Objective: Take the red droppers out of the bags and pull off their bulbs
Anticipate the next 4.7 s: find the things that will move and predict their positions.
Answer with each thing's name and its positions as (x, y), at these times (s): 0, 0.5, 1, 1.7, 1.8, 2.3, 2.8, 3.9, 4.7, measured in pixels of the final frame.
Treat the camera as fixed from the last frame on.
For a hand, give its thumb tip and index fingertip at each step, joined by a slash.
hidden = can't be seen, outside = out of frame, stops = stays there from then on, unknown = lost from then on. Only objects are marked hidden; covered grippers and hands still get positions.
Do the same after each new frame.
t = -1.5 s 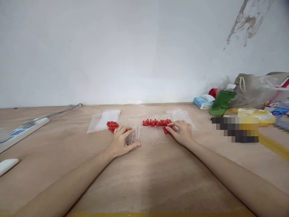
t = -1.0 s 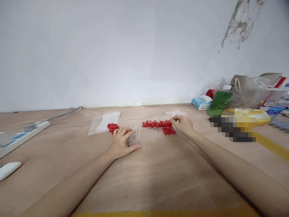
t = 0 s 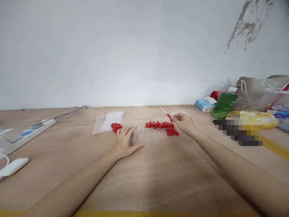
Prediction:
red dropper bulb: (169, 117) (156, 143) (155, 147) (179, 124) (178, 126) (177, 129) hidden hidden hidden
clear dropper tube: (163, 111) (147, 143) (148, 146) (144, 128) (145, 129) (144, 132) hidden hidden hidden
red dropper bulb: hidden hidden hidden hidden hidden hidden hidden (174, 117) (158, 144)
clear dropper tube: hidden hidden hidden hidden hidden hidden hidden (169, 113) (150, 144)
left hand: (142, 143)/(138, 128) (144, 144)/(147, 141) (144, 146)/(146, 147) (141, 133)/(146, 134) (144, 135)/(147, 137) (152, 138)/(150, 138) (140, 143)/(142, 139) (140, 144)/(143, 137) (146, 144)/(147, 145)
right hand: (172, 118)/(171, 121) (159, 144)/(156, 141) (160, 147)/(158, 148) (182, 124)/(181, 123) (180, 126)/(181, 127) (179, 128)/(180, 130) (176, 122)/(179, 124) (173, 118)/(175, 121) (164, 144)/(161, 145)

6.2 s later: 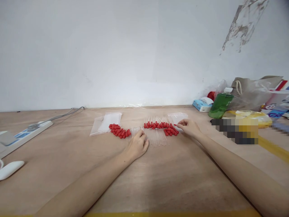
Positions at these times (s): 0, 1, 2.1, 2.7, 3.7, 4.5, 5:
red dropper bulb: hidden (173, 123) (160, 141) (159, 146) (175, 126) hidden hidden
clear dropper tube: hidden (169, 118) (151, 143) (148, 146) (145, 134) hidden hidden
left hand: (147, 140)/(147, 140) (142, 145)/(145, 140) (144, 145)/(147, 142) (141, 145)/(142, 147) (149, 138)/(148, 140) (151, 147)/(154, 135) (150, 145)/(152, 135)
right hand: (177, 125)/(178, 126) (169, 124)/(175, 126) (162, 143)/(159, 142) (164, 143)/(161, 145) (175, 126)/(175, 126) (171, 122)/(174, 124) (170, 123)/(172, 124)

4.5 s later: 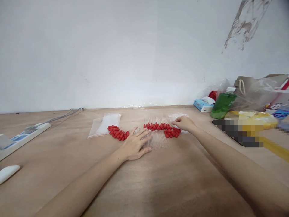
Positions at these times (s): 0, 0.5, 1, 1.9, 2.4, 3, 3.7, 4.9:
red dropper bulb: hidden (170, 124) (167, 133) (160, 149) (162, 149) (181, 121) (177, 128) hidden
clear dropper tube: hidden (167, 120) (159, 132) (153, 149) (154, 149) (143, 129) (144, 136) hidden
left hand: (151, 150)/(154, 137) (150, 147)/(152, 137) (148, 145)/(142, 127) (150, 149)/(151, 149) (150, 149)/(151, 150) (140, 135)/(145, 129) (151, 144)/(151, 138) (143, 147)/(146, 141)
right hand: (172, 123)/(175, 125) (170, 124)/(173, 125) (168, 133)/(166, 131) (164, 149)/(162, 150) (167, 150)/(163, 150) (184, 124)/(183, 119) (177, 130)/(176, 130) (165, 123)/(167, 124)

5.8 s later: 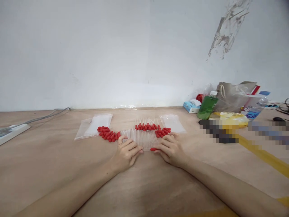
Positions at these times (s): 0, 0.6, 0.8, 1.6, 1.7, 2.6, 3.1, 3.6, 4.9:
red dropper bulb: (154, 149) (169, 134) (171, 121) (167, 126) hidden hidden hidden hidden hidden
clear dropper tube: (145, 149) (134, 139) (133, 132) hidden hidden hidden hidden hidden hidden
red dropper bulb: hidden hidden hidden hidden hidden (153, 125) (155, 123) (153, 142) (169, 113)
clear dropper tube: hidden hidden hidden hidden hidden hidden (151, 119) (143, 142) (136, 130)
left hand: (140, 150)/(144, 149) (129, 142)/(134, 140) (128, 136)/(133, 131) (136, 152)/(138, 146) (134, 151)/(137, 146) (138, 153)/(143, 149) (140, 156)/(147, 148) (136, 148)/(138, 139) (136, 136)/(139, 137)
right hand: (156, 149)/(155, 148) (170, 137)/(166, 135) (173, 123)/(170, 120) (168, 124)/(167, 124) (170, 122)/(169, 123) (153, 122)/(155, 122) (155, 122)/(156, 121) (159, 145)/(150, 140) (169, 114)/(170, 115)

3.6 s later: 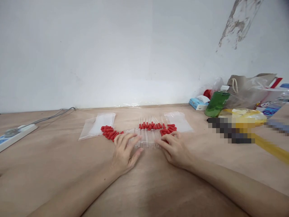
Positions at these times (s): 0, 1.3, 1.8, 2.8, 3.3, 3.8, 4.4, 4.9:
red dropper bulb: (158, 142) (174, 110) (171, 122) hidden hidden hidden hidden hidden
clear dropper tube: (147, 142) (139, 130) hidden hidden hidden hidden hidden hidden
red dropper bulb: hidden hidden hidden (154, 126) (156, 125) (159, 134) (157, 148) (160, 147)
clear dropper tube: hidden hidden hidden hidden (151, 121) (151, 133) (149, 148) (145, 149)
left hand: (140, 148)/(142, 139) (139, 136)/(143, 136) (142, 146)/(142, 140) (150, 149)/(142, 139) (153, 149)/(144, 141) (146, 144)/(145, 132) (144, 148)/(147, 147) (134, 149)/(138, 148)
right hand: (164, 145)/(155, 140) (175, 112)/(175, 112) (174, 122)/(174, 123) (154, 129)/(156, 126) (156, 125)/(154, 126) (167, 137)/(160, 134) (159, 148)/(156, 146) (166, 147)/(162, 147)

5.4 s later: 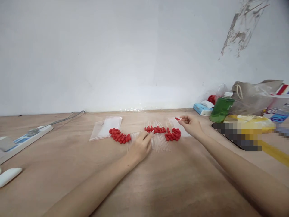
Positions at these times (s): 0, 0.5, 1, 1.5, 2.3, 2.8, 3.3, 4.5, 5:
red dropper bulb: (177, 119) (175, 130) hidden hidden hidden hidden hidden hidden hidden
clear dropper tube: (152, 133) (154, 140) hidden hidden hidden hidden hidden hidden hidden
red dropper bulb: hidden hidden (167, 128) (164, 125) (158, 158) (165, 153) (177, 121) (174, 130) hidden
clear dropper tube: hidden hidden (164, 123) (161, 120) (150, 158) (140, 153) (130, 139) (131, 144) hidden
left hand: (148, 140)/(154, 138) (162, 148)/(160, 146) (148, 156)/(152, 153) (148, 156)/(152, 156) (147, 158)/(149, 158) (134, 156)/(138, 155) (130, 141)/(133, 141) (136, 152)/(135, 141) (136, 153)/(134, 139)
right hand: (179, 122)/(178, 120) (176, 130)/(176, 131) (168, 126)/(169, 128) (164, 125)/(165, 125) (158, 158)/(157, 156) (166, 153)/(165, 153) (178, 123)/(178, 120) (174, 130)/(178, 132) (165, 129)/(170, 129)

